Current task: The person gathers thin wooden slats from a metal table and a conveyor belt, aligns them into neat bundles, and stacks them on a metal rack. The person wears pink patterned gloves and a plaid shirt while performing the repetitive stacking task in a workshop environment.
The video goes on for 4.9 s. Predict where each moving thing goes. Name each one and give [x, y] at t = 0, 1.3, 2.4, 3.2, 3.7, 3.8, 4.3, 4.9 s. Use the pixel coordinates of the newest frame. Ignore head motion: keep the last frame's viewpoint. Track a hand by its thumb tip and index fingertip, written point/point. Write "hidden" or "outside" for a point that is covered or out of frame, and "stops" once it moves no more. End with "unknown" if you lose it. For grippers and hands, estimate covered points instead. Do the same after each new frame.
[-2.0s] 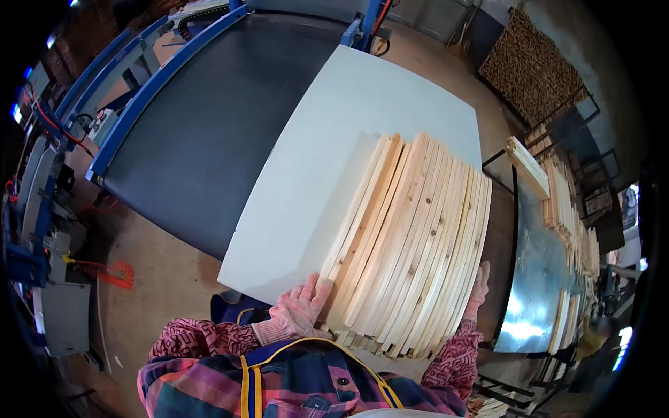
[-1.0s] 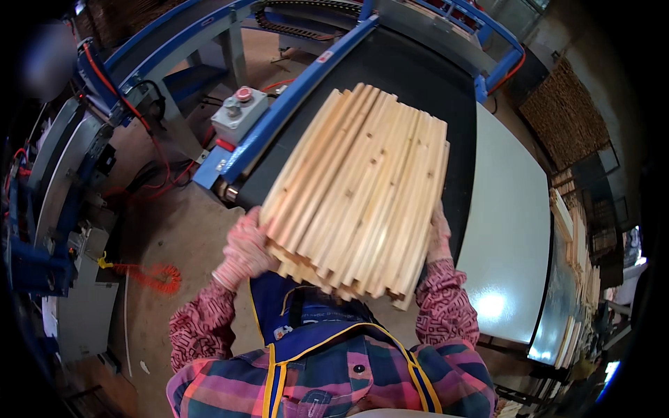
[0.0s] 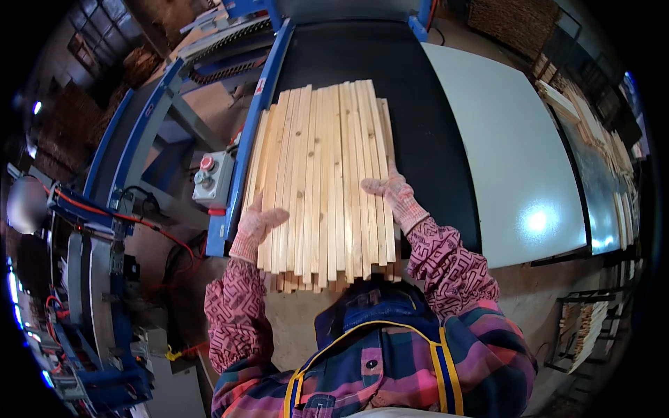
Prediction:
large bundle of wooden slats: [324, 180] [382, 183] [336, 38] stops
thin bundle of wooden slats: hidden [490, 177] [505, 164] [533, 191] [482, 144] [475, 139] [485, 144] [544, 168]
left hand: [279, 211]/[262, 192] [406, 191]/[386, 168] [224, 178]/[207, 170] [507, 212]/[493, 175] [467, 145]/[458, 122] [457, 136]/[445, 116] [465, 137]/[457, 121] [557, 192]/[552, 186]
right hand: [364, 182]/[378, 162] [479, 178]/[490, 181] [511, 209]/[530, 199] [523, 262]/[524, 251] [519, 336]/[515, 334] [521, 323]/[519, 320] [556, 293]/[554, 290] [562, 331]/[562, 329]

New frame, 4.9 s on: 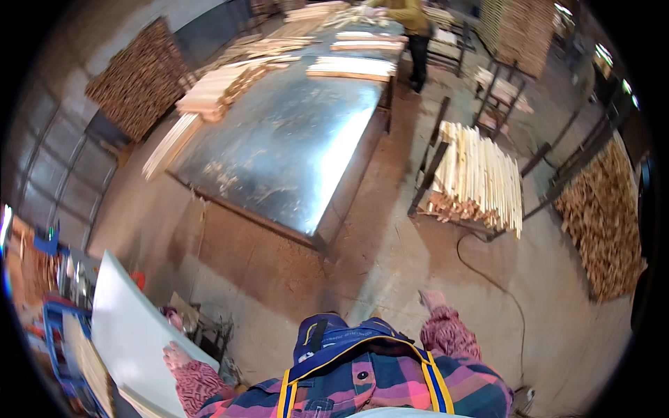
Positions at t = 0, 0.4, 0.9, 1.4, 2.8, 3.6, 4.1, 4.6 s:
small bundle of wooden slats: hidden hidden hidden hidden [329, 48] [318, 151] [305, 149] [271, 162]
wide bundle of wooden slats: [351, 69] [351, 69] [351, 69] [351, 69] [351, 69] [351, 69] [351, 69] [337, 71]
left hand: [173, 350]/[167, 356] [225, 279]/[220, 281] [362, 147]/[356, 139] [340, 108]/[333, 107] [306, 60]/[310, 65] [316, 176]/[293, 182] [309, 143]/[297, 130] [305, 130]/[287, 123]
right hand: [415, 300]/[415, 294] [360, 232]/[360, 230] [391, 182]/[391, 182] [382, 64]/[383, 63] [337, 75]/[330, 69] [318, 145]/[304, 143] [368, 113]/[367, 102] [368, 72]/[371, 67]

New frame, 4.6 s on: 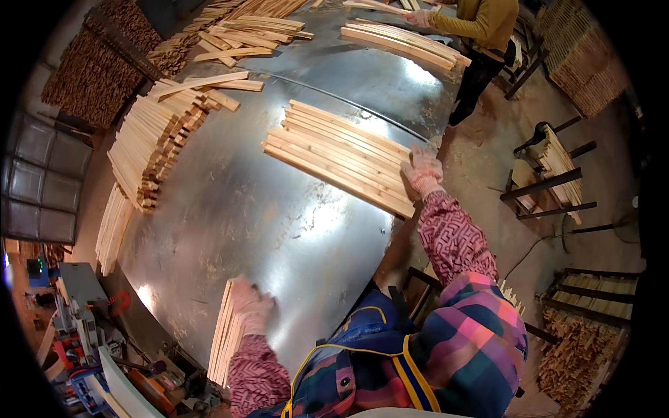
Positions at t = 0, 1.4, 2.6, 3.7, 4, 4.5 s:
wide bundle of wooden slats: [343, 157] [300, 150] [300, 150] [318, 204] [338, 192] [343, 176]
medium bundle of wooden slats: [406, 45] [401, 33] [398, 29] [394, 178] [385, 180] [405, 163]
left hand: [268, 293]/[242, 275] [387, 103]/[372, 89] [383, 51]/[352, 31] [286, 219]/[270, 216] [307, 209]/[286, 204] [413, 151]/[399, 155]
right hand: [405, 164]/[414, 144] [403, 33]/[411, 26] [400, 56]/[399, 42] [410, 154]/[413, 142] [411, 194]/[412, 172] [439, 183]/[434, 160]

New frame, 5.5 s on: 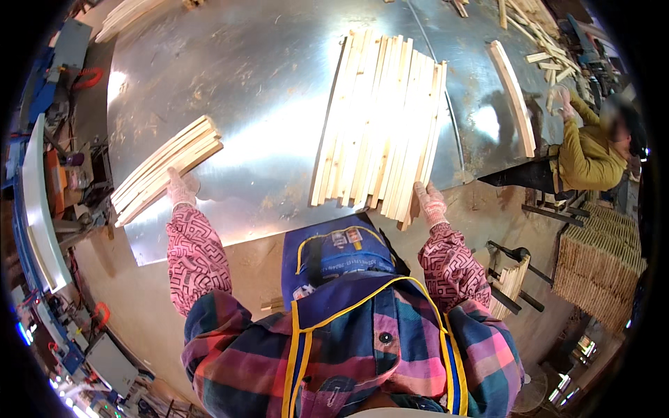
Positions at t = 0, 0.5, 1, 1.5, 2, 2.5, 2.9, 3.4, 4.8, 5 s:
thin bundle of wooden slats: [38, 261] [38, 261] [38, 261] [38, 261] [38, 261] [38, 261] [38, 261] [157, 139] hidden hidden
small bundle of wooden slats: [167, 167] [521, 53] stops
wide bundle of wooden slats: [378, 125] [376, 124] [378, 131] [361, 88] [345, 88] [409, 142] [413, 107] [320, 90] [93, 274] [93, 274]
left hand: [176, 167]/[182, 175] [317, 132]/[295, 118] [337, 158]/[316, 138] [351, 134]/[314, 106] [402, 149]/[352, 159] [463, 179]/[426, 199] [435, 165]/[400, 162] [325, 195]/[274, 226] [224, 320]/[213, 319] [339, 318]/[344, 312]
right hand: [418, 184]/[424, 183] [421, 156]/[442, 150] [419, 166]/[427, 146] [425, 115]/[426, 91] [428, 80]/[396, 50] [460, 89]/[420, 67] [465, 85]/[441, 58] [395, 60]/[378, 43] [206, 310]/[185, 318] [280, 305]/[275, 303]

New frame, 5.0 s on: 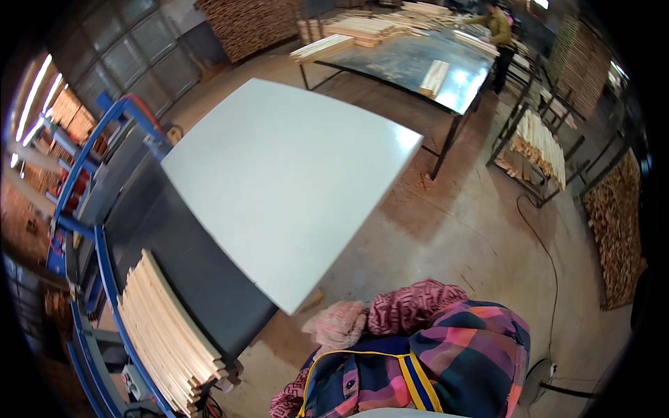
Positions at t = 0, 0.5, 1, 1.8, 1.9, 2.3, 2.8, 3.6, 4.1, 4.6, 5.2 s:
bundle of pale and yellowish slats: hidden hidden hidden [540, 114] [540, 114] [540, 114] [538, 113] [541, 123] [544, 121] [543, 134] [539, 118]
left hand: [358, 315]/[355, 304] [474, 226]/[469, 217] [491, 198]/[486, 195] [544, 143]/[540, 139] [543, 134]/[536, 128] [526, 119]/[512, 112] [525, 119]/[518, 113] [535, 133]/[521, 125] [537, 130]/[533, 130] [547, 142]/[533, 141] [553, 144]/[538, 131]
right hand: [308, 318]/[309, 325] [437, 242]/[435, 232] [498, 218]/[498, 221] [553, 181]/[552, 183] [555, 166]/[558, 167] [561, 142]/[566, 143] [551, 126]/[558, 129] [553, 142]/[557, 139] [559, 130]/[559, 133] [562, 154]/[560, 148] [551, 129]/[543, 118]

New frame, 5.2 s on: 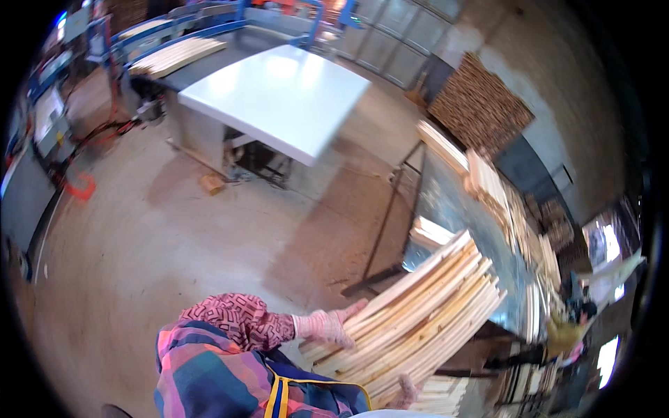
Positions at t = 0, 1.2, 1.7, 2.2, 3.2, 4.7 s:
bundle of pale and yellowish slats: [413, 319] outside [454, 292] [454, 292] hidden hidden
left hand: [354, 341]/[366, 295] outside/[411, 403] [347, 371]/[354, 360] outside outside [573, 389]/[568, 389]
right hand: [411, 364]/[433, 353] [486, 412]/[483, 402] outside outside outside [581, 382]/[581, 381]

